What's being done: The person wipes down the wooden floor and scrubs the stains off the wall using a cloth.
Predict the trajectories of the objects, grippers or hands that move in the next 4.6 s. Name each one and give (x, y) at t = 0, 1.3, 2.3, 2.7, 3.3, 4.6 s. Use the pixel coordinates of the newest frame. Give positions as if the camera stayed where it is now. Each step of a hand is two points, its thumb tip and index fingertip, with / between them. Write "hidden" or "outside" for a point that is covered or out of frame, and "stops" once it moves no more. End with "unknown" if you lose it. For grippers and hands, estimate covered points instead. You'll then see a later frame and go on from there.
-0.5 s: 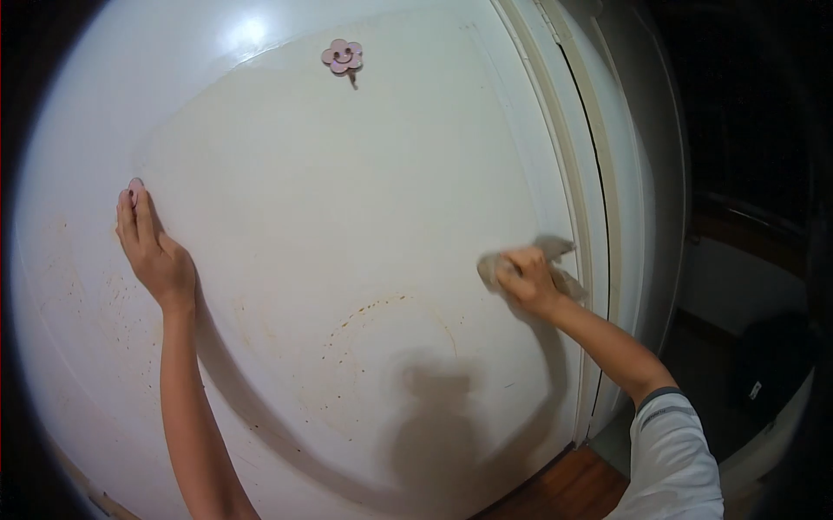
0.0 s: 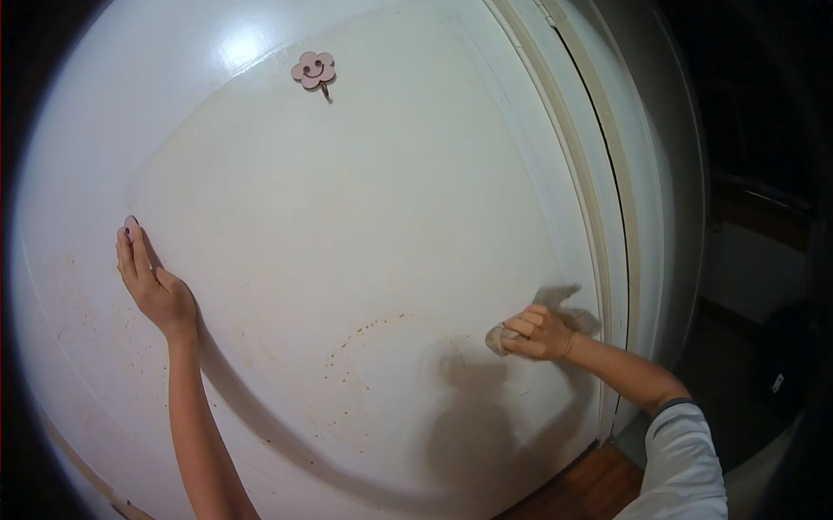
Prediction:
gray-brown cleaning cloth: hidden (462, 143) (229, 312) (131, 347) outside outside
left hand: (147, 273)/(135, 223) (147, 269)/(135, 223) (228, 453)/(219, 435) outside outside outside

